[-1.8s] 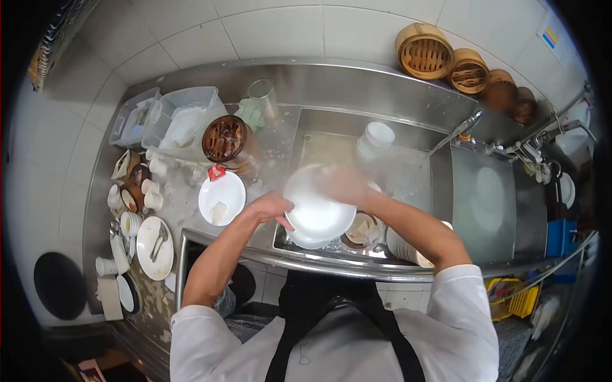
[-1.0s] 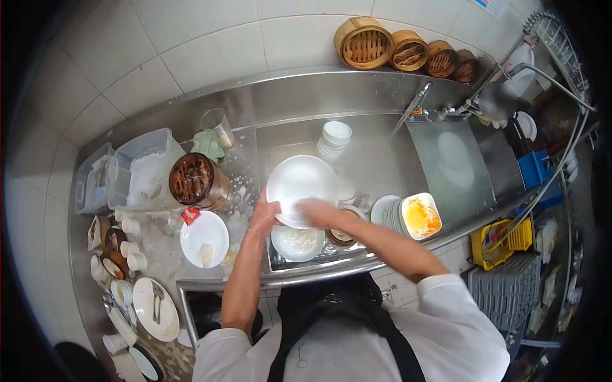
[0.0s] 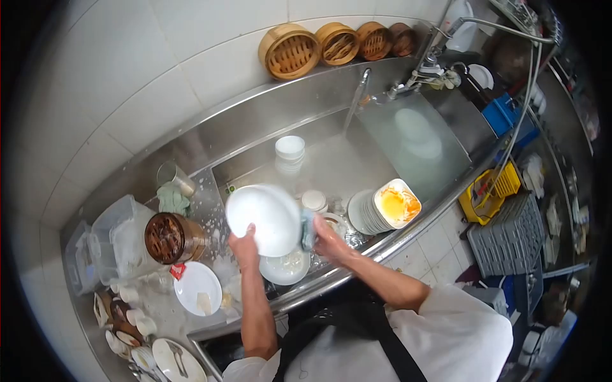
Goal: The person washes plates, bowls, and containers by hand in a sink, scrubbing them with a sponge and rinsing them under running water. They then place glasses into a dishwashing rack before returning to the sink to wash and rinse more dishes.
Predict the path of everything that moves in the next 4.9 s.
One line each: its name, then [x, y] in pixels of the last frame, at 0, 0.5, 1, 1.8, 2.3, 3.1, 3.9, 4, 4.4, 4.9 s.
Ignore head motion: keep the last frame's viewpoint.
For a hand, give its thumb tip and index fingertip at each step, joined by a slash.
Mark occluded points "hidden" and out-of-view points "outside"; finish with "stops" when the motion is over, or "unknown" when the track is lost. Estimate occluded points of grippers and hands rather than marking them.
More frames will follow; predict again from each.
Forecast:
large white bowl: [264, 220] [337, 134] [421, 132] hidden hidden hidden hidden hidden hidden hidden
white bowl: [285, 265] [283, 262] [287, 259] [289, 205] [302, 211] [263, 229] [427, 154] [426, 160] [394, 170] hidden
green scouring sponge: [308, 230] hidden hidden hidden hidden [253, 188] [280, 181] [282, 181] [293, 177] [310, 142]
left hand: [258, 224]/[250, 216] [274, 247]/[267, 237] [266, 250]/[265, 252] [283, 230]/[271, 210] [292, 227]/[282, 215] [262, 232]/[263, 225] [346, 106]/[347, 111] [333, 135]/[330, 141] [268, 244]/[267, 245] [311, 259]/[308, 254]
right hand: [304, 218]/[297, 211] [359, 144]/[360, 145] [425, 134]/[428, 139] [287, 215]/[284, 209] [298, 222]/[296, 218] [255, 196]/[255, 197] [444, 145]/[446, 142] [441, 149]/[444, 148] [295, 155]/[286, 155] [138, 255]/[132, 254]

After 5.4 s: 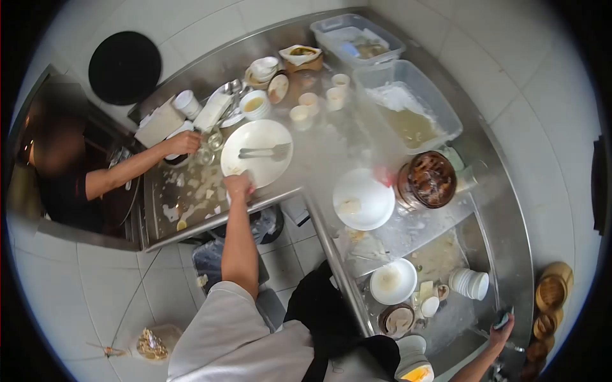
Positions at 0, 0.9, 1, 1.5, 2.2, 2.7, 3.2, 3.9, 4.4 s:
oval plate with forks: [257, 154] [296, 143] stops
light blue sponge: hidden hidden hidden [368, 150] hidden hidden hidden [219, 75] hidden
clear drinking glass: hidden hidden hidden [351, 147] [244, 153] [248, 149] stops
clear drinking glass: [214, 141] [214, 141] [214, 141] [214, 141] [211, 132] [209, 125] [232, 110] hidden hidden
left hand: [248, 172]/[241, 180] [290, 164]/[280, 154] [322, 161]/[319, 156] [350, 137]/[358, 136] [233, 149]/[232, 147] [209, 120]/[219, 114] [238, 120]/[237, 116] [219, 137]/[220, 139] [200, 158]/[208, 148]
right hand: [509, 313]/[507, 312] [397, 120]/[395, 113] [377, 112]/[376, 105] [369, 156]/[379, 140] [209, 121]/[207, 117] [218, 119]/[221, 109] [244, 94]/[253, 97] [231, 74]/[220, 72] [204, 155]/[207, 151]

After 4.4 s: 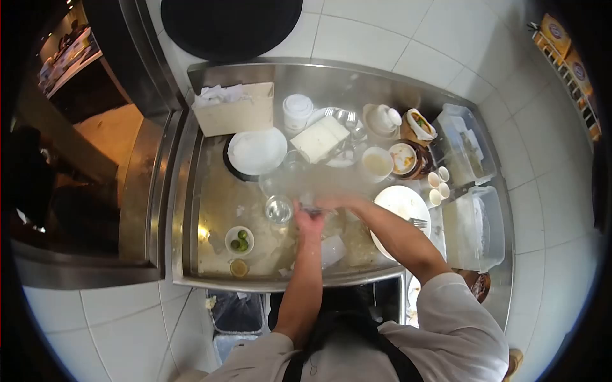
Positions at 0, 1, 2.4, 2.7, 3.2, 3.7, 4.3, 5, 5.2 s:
light blue sponge: hidden hidden hidden hidden hidden hidden [485, 235] [475, 246] [475, 246]
clear drinking glass: [278, 209] hidden [286, 217] [292, 217] hidden hidden hidden hidden hidden
clear drinking glass: [272, 183] [272, 183] [272, 183] [272, 183] [261, 189] [250, 195] [322, 216] hidden hidden
left hand: [295, 196]/[308, 187] [289, 184]/[301, 180] [270, 208]/[279, 202] [283, 227]/[284, 215] [278, 209]/[281, 201] [259, 205]/[257, 193] [312, 196]/[321, 171] [310, 189]/[308, 184] [292, 187]/[294, 185]
right hand: [311, 200]/[310, 194] [302, 185]/[302, 182] [293, 205]/[292, 193] [279, 214]/[276, 206] [272, 190]/[271, 188] [254, 193]/[257, 186] [483, 227]/[486, 229] [359, 226]/[358, 222] [424, 314]/[428, 305]

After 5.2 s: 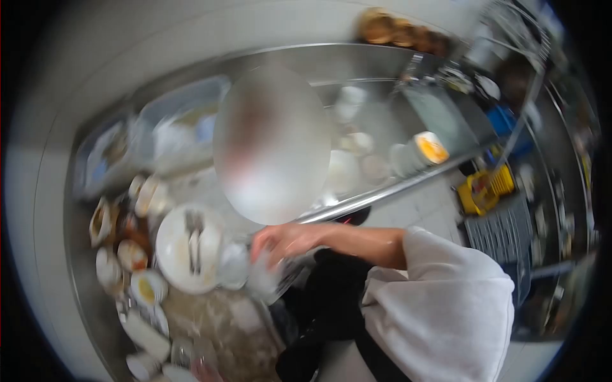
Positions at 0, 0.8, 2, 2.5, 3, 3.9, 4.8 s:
left hand: [200, 360]/[197, 359] [452, 112]/[449, 109] [492, 119]/[489, 118] [531, 204]/[531, 203] [521, 215]/[518, 214] [530, 214]/[532, 214] [532, 223]/[535, 220]
right hand: [273, 264]/[260, 259] [452, 136]/[449, 136] [526, 211]/[524, 212] [531, 247]/[530, 249] [537, 233]/[535, 235] [528, 228]/[531, 223] [537, 223]/[534, 224]

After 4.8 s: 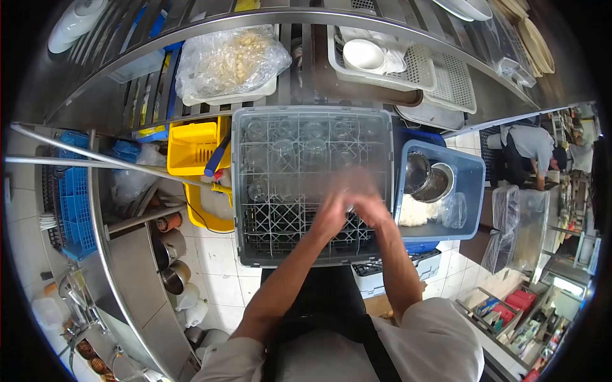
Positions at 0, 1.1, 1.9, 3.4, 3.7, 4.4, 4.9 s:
left hand: [334, 201]/[343, 176] [280, 201]/[270, 185] [284, 185]/[272, 167] outside outside outside outside
right hand: [352, 188]/[356, 168] [266, 164]/[284, 145] [314, 166]/[316, 137] [122, 360]/[124, 361] outside outside outside

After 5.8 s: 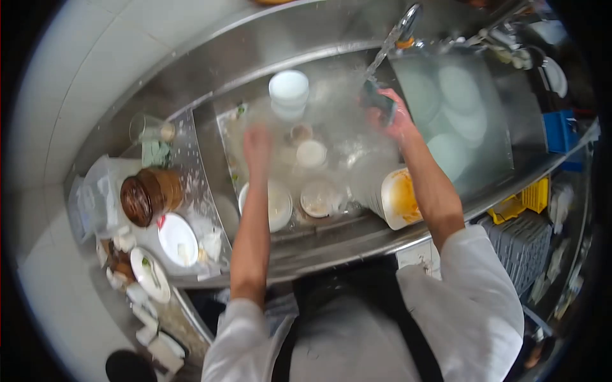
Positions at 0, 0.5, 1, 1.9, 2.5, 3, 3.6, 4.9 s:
white bowl: [268, 205] [268, 205] [256, 199] [290, 183] [260, 182] [356, 84] [446, 88] hidden
white bowl: hidden hidden hidden [244, 231] [244, 231] [264, 197] [269, 180] [307, 187]
green scouring sponge: [379, 103] [390, 89] hidden hidden hidden hidden hidden hidden
left hand: [263, 126]/[264, 130] [269, 190]/[264, 187] [267, 205]/[258, 199] [254, 181]/[269, 171] [257, 202]/[254, 184] [263, 208]/[265, 207] [243, 190]/[237, 164] [293, 185]/[292, 173]
right hand: [385, 88]/[367, 91] [396, 73]/[378, 74] [304, 186]/[305, 173] [291, 191]/[282, 181] [290, 188]/[294, 174] [378, 109]/[381, 104] [407, 77]/[408, 74] [310, 125]/[308, 127]

